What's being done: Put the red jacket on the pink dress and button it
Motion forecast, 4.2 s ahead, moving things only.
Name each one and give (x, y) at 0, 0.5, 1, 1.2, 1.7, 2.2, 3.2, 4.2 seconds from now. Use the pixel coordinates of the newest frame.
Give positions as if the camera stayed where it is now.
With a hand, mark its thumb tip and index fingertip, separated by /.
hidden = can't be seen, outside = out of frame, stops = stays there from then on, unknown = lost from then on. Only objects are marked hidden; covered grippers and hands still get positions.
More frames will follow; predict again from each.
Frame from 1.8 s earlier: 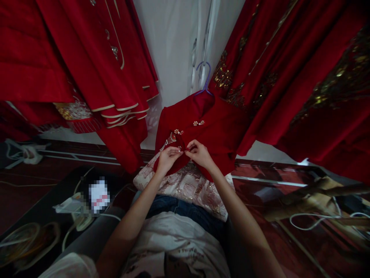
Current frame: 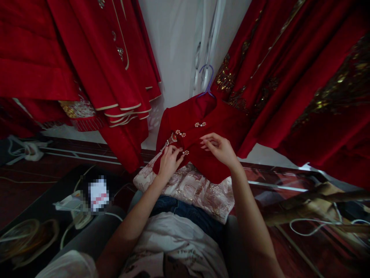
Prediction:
left hand: (183, 155)/(183, 150) (184, 154)/(184, 152) (185, 153)/(185, 152) (183, 145)/(183, 139) (182, 137)/(185, 136) (200, 129)/(201, 126) (204, 120)/(203, 117) (201, 122)/(197, 121)
right hand: (204, 141)/(202, 140) (205, 141)/(202, 140) (207, 141)/(204, 140) (208, 141)/(205, 140) (209, 142)/(205, 140) (210, 141)/(206, 139) (207, 125)/(206, 119) (205, 106)/(202, 104)

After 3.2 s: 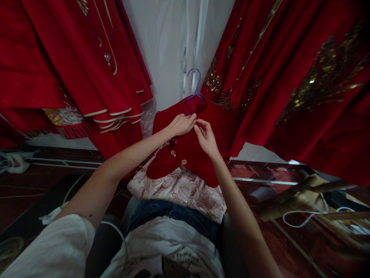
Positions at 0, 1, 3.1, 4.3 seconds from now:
red jacket with flower buttons: (193, 139) (193, 137) (196, 114) (168, 129)
pink brocade dress: (180, 190) (180, 190) (180, 190) (186, 172)
left hand: (195, 122)/(194, 119) (192, 123)/(188, 123) (173, 122)/(169, 114) (159, 132)/(156, 136)
right hand: (196, 127)/(196, 121) (193, 109)/(191, 106) (227, 109)/(227, 115) (236, 135)/(234, 137)

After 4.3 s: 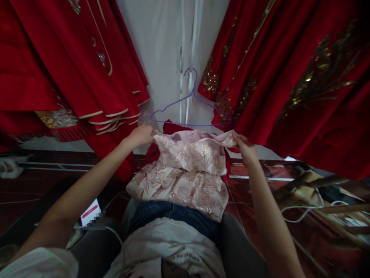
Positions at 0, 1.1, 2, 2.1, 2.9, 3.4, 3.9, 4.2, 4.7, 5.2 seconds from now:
red jacket with flower buttons: (173, 128) (173, 128) (173, 128) (173, 128) (173, 128) (173, 128) (153, 150) (142, 142) (168, 137) (165, 134)
left hand: (156, 133)/(153, 137) (190, 142)/(190, 142) (143, 127)/(145, 130) (141, 128)/(144, 131) (150, 114)/(152, 114) (154, 124)/(157, 128) (159, 139)/(158, 143) (150, 107)/(151, 112) (178, 97)/(177, 104) (176, 108)/(172, 114)
right hand: (233, 133)/(231, 135) (243, 126)/(240, 124) (221, 107)/(222, 111) (222, 107)/(222, 110) (223, 107)/(223, 110) (218, 109)/(218, 114) (219, 109)/(218, 114) (221, 107)/(220, 112) (222, 105)/(224, 112) (195, 113)/(200, 114)

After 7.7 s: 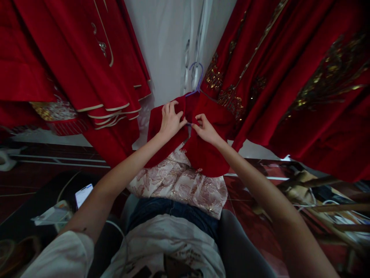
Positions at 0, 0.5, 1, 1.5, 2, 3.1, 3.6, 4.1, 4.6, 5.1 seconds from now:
left hand: (185, 120)/(183, 118) (188, 134)/(187, 128) (188, 133)/(186, 130) (189, 132)/(188, 128) (190, 134)/(190, 131) (191, 134)/(192, 134) (189, 133)/(191, 131) (186, 132)/(190, 133) (165, 135)/(166, 134) (167, 137)/(164, 133)
right hand: (191, 124)/(195, 121) (189, 133)/(193, 125) (193, 130)/(193, 127) (194, 128)/(192, 126) (194, 129)/(193, 125) (194, 131)/(192, 122) (199, 149)/(199, 132) (199, 147)/(202, 136) (191, 142)/(196, 133) (193, 143)/(191, 135)

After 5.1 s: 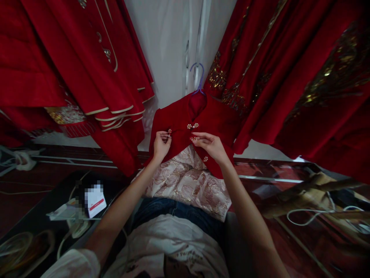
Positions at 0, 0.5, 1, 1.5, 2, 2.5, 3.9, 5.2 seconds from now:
left hand: (170, 138)/(166, 134) (168, 132)/(171, 131) (172, 134)/(172, 131) (172, 135)/(170, 132) (169, 154)/(166, 148) (173, 150)/(169, 148) (179, 158)/(178, 155) (180, 160)/(180, 158)
right hand: (194, 142)/(193, 134) (176, 134)/(174, 129) (175, 132)/(173, 129) (176, 140)/(173, 133) (192, 157)/(193, 150) (198, 151)/(199, 147) (181, 155)/(179, 153) (194, 145)/(193, 144)

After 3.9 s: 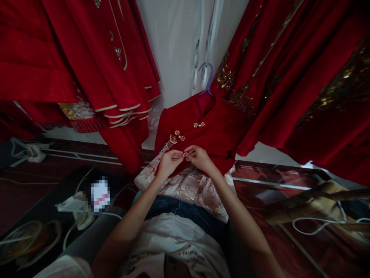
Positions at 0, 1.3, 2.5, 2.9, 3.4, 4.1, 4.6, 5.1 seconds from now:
red jacket with flower buttons: (200, 134) (200, 133) (201, 135) (202, 135) (202, 137) (202, 135) (201, 138) (201, 108)
left hand: (184, 158)/(183, 155) (185, 160)/(185, 158) (182, 138)/(182, 137) (193, 131)/(193, 127) (203, 126)/(202, 125) (203, 126)/(202, 124) (201, 127)/(198, 126) (190, 110)/(188, 105)
right hand: (186, 155)/(184, 152) (200, 145)/(199, 144) (188, 160)/(188, 154) (195, 163)/(194, 156) (201, 169)/(201, 159) (203, 149)/(202, 147) (202, 114)/(203, 111) (233, 106)/(235, 109)

